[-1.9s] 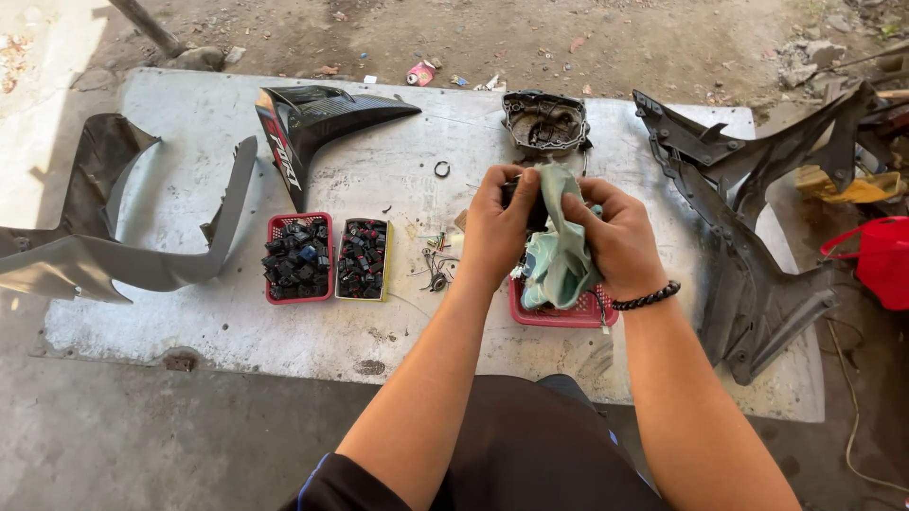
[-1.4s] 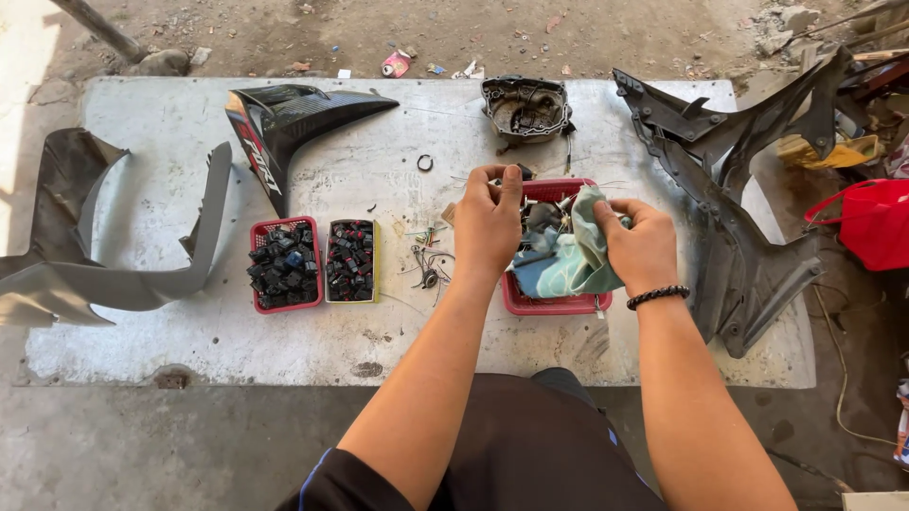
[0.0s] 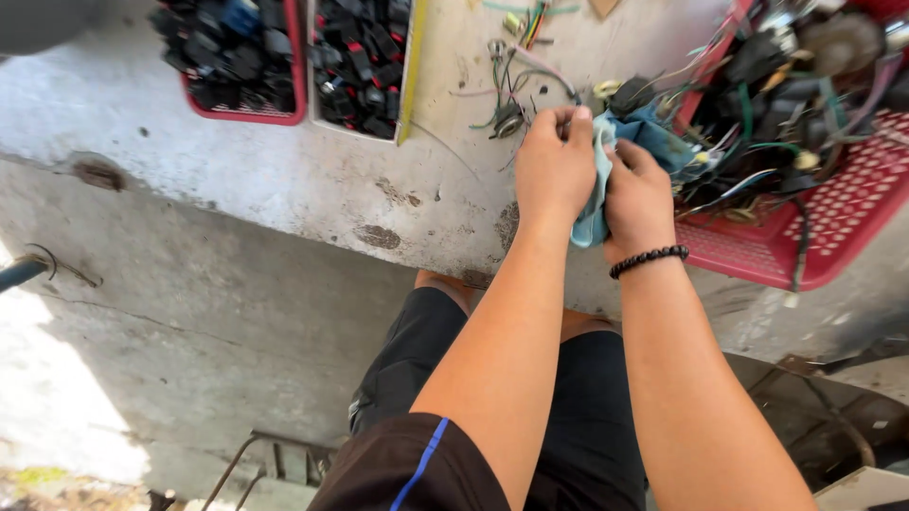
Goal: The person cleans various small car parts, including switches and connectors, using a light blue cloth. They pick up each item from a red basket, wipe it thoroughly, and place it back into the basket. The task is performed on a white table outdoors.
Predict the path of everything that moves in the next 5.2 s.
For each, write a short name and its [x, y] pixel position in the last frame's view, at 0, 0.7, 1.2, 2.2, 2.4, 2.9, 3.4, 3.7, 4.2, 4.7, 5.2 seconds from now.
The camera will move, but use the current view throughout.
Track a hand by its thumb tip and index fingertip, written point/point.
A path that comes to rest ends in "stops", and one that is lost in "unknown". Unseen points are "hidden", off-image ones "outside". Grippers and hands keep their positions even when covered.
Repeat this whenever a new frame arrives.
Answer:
light blue cloth: [608, 170] [596, 191] outside hidden hidden hidden hidden hidden hidden hidden hidden
brass bulb socket with wires: hidden [593, 129] outside hidden hidden hidden hidden hidden hidden hidden hidden
left hand: [586, 113]/[580, 120] [604, 148]/[578, 110] outside unknown
right hand: [607, 141]/[614, 138] [598, 166]/[592, 154] outside unknown

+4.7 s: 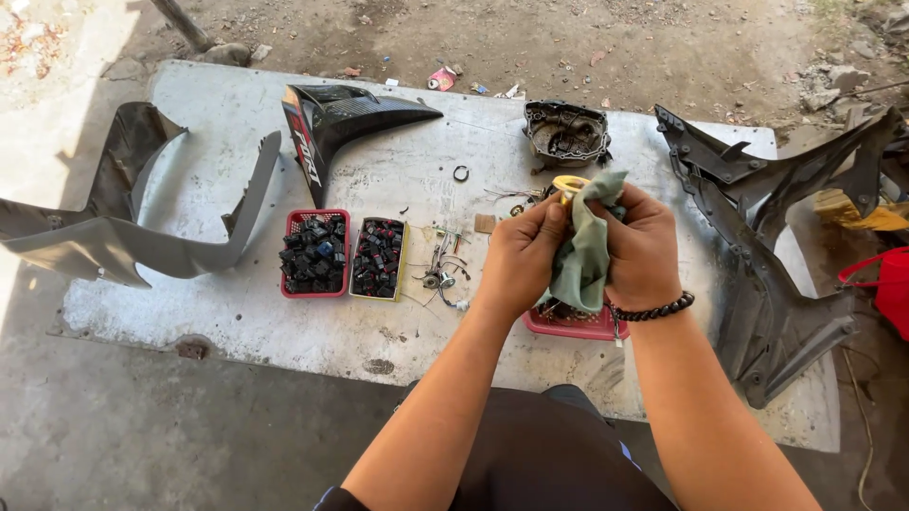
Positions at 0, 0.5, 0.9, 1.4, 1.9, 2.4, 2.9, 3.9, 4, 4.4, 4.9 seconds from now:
light blue cloth: [585, 248] [582, 254] [579, 255] [562, 264] [553, 280] [588, 263] [596, 288] [479, 317] [472, 318] [504, 322] [478, 290]
brass bulb socket with wires: [570, 186] [567, 186] [561, 183] [526, 177] [458, 152] [573, 188] [603, 237] [574, 286] stops
silver bulb socket with wires: [446, 281] [446, 281] [446, 281] [446, 281] [446, 281] [446, 281] [446, 281] [446, 281] [446, 281] [436, 302] [462, 283]
left hand: [560, 209]/[572, 192] [558, 227]/[562, 187] [559, 215]/[563, 191] [501, 189]/[530, 214] [436, 172]/[477, 164] [565, 198]/[567, 199] [575, 220]/[574, 200] [457, 295]/[454, 297] [452, 297]/[449, 299] [441, 297]/[440, 294] [464, 278]/[465, 278]
right hand: [584, 200]/[586, 196] [575, 205]/[577, 200] [575, 218]/[574, 201] [565, 210]/[562, 202] [575, 231]/[571, 236] [610, 193]/[594, 190] [623, 224]/[657, 243] [488, 285]/[492, 291] [480, 287]/[483, 292] [454, 287]/[455, 289] [476, 273]/[475, 280]

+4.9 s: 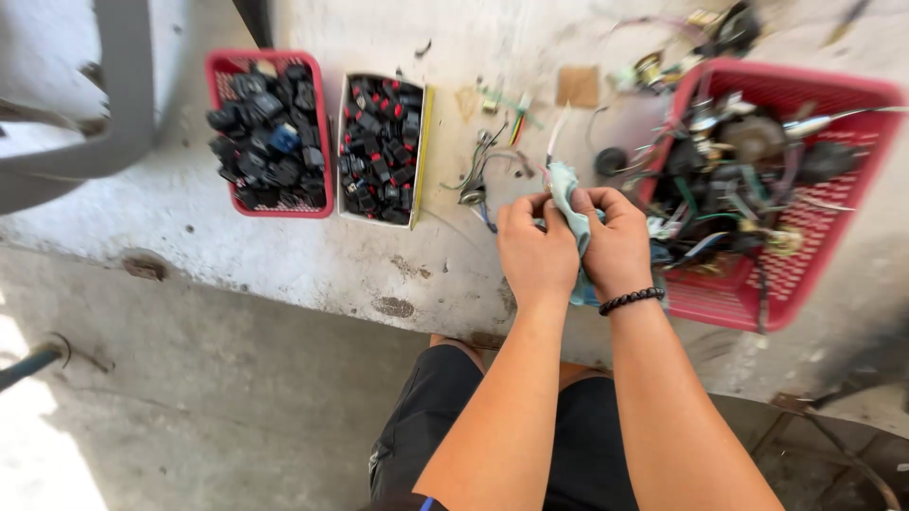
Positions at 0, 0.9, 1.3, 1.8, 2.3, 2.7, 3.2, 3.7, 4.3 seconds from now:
light blue cloth: [572, 220] outside outside outside outside outside outside outside hidden

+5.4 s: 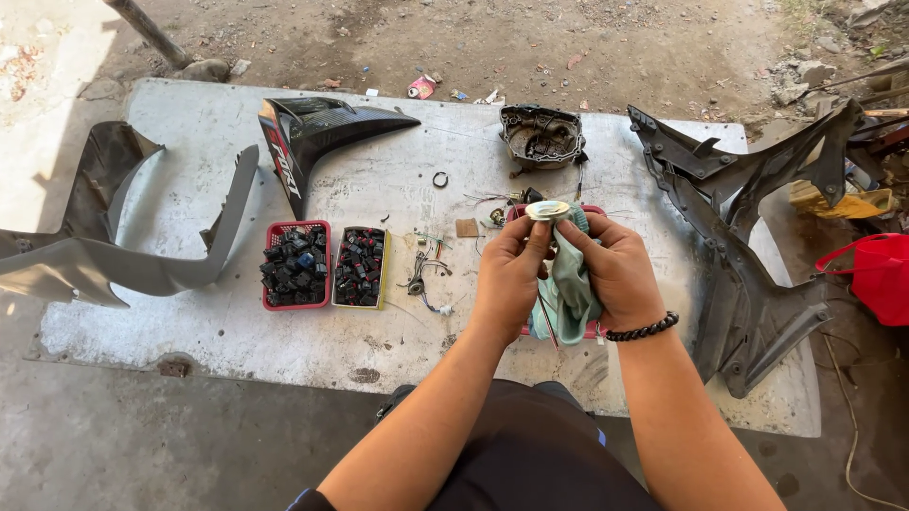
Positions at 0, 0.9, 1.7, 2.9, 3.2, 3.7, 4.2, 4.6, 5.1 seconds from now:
light blue cloth: [568, 284] [588, 287] [602, 283] [446, 326] [442, 322] [489, 302] [531, 271] [557, 273] [555, 297]
silver bulb socket with wires: [548, 212] [576, 213] hidden hidden hidden hidden hidden hidden hidden
dull round metal socket with wires: [415, 287] [415, 287] [415, 287] [415, 302] [420, 302] [470, 262] [512, 215] [533, 225] [533, 252]
left hand: [540, 223]/[550, 221] [564, 228]/[562, 211] [547, 235]/[541, 221] [416, 306]/[406, 302] [421, 308]/[419, 307] [467, 268]/[466, 270] [504, 212]/[506, 210] [528, 220]/[527, 212] [532, 254]/[529, 240]
right hand: [564, 219]/[562, 222] [597, 210]/[586, 211] [622, 220]/[616, 224] [433, 294]/[435, 294] [430, 299]/[430, 296] [480, 263]/[483, 262] [532, 209]/[525, 211] [563, 214]/[550, 218] [540, 247]/[536, 248]

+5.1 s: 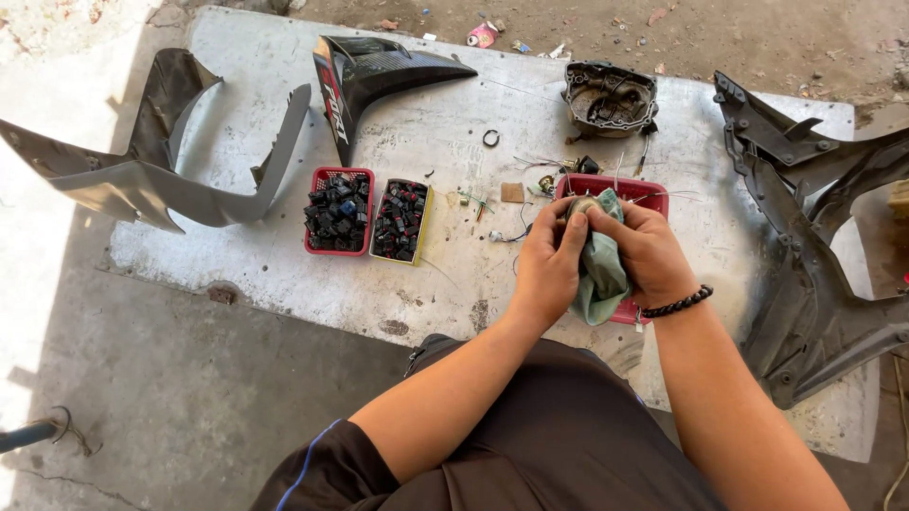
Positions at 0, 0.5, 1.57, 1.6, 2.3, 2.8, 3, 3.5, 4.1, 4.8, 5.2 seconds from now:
light blue cloth: [601, 267] [594, 265] [586, 247] [585, 252] [580, 265] [580, 267] [572, 270] [567, 264] [582, 261] [591, 277] [601, 283]
dull round metal socket with wires: [582, 212] [585, 215] [567, 221] [565, 223] [556, 236] [560, 247] [557, 253] [547, 235] [557, 239] [579, 246] hidden
left hand: [582, 214]/[580, 198] [575, 213]/[575, 200] [581, 234]/[575, 217] [581, 234]/[574, 217] [581, 245]/[570, 226] [569, 243]/[567, 229] [557, 243]/[561, 229] [559, 243]/[557, 232] [583, 252]/[567, 238] [576, 243]/[553, 248] [575, 248]/[565, 257]
right hand: [592, 208]/[587, 208] [623, 184]/[601, 228] [605, 209]/[589, 221] [607, 208]/[590, 222] [589, 228]/[582, 229] [594, 226]/[584, 228] [578, 227]/[572, 243] [569, 220]/[571, 234] [596, 213]/[580, 223] [611, 243]/[598, 246] [629, 247]/[625, 245]

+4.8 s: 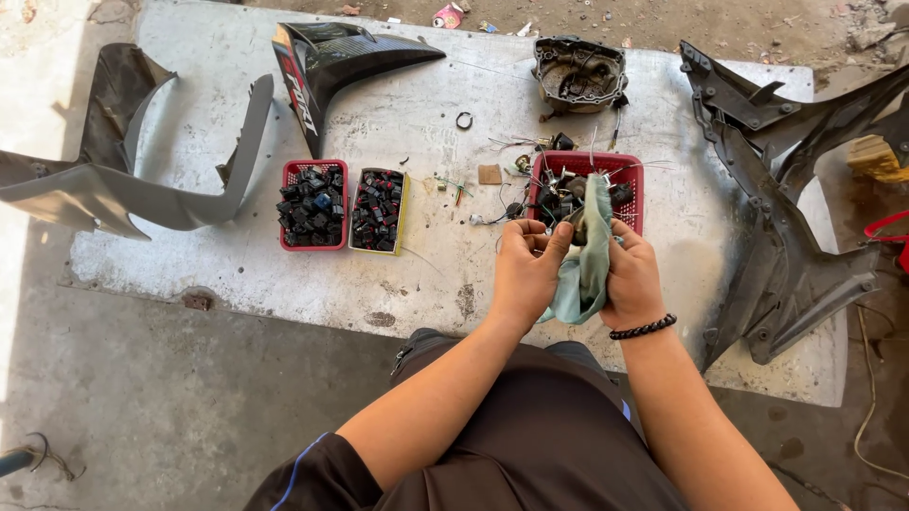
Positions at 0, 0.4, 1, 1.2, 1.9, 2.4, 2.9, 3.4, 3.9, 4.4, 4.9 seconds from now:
light blue cloth: [585, 258] [594, 264] [559, 241] [527, 242] [476, 260] [486, 269] [483, 266] [505, 233] [534, 218] [547, 217] [571, 211]
small white bulb socket with wires: [476, 219] [476, 219] [476, 219] [476, 219] [476, 219] [476, 219] [471, 242] hidden hidden hidden [552, 201]
left hand: [568, 226]/[544, 232] [567, 230]/[557, 241] [544, 219]/[530, 217] [530, 231]/[516, 223] [464, 250]/[454, 248] [468, 255]/[466, 247] [470, 256]/[467, 245] [494, 232]/[491, 219] [523, 226]/[521, 214] [522, 223]/[529, 215] [555, 216]/[552, 197]
right hand: [604, 223]/[590, 227] [620, 225]/[616, 224] [568, 235]/[564, 234] [539, 233]/[535, 233] [496, 257]/[497, 256] [487, 263]/[492, 258] [488, 258]/[486, 255] [519, 227]/[514, 236] [547, 214]/[545, 224] [560, 214]/[555, 221] [560, 214]/[565, 215]

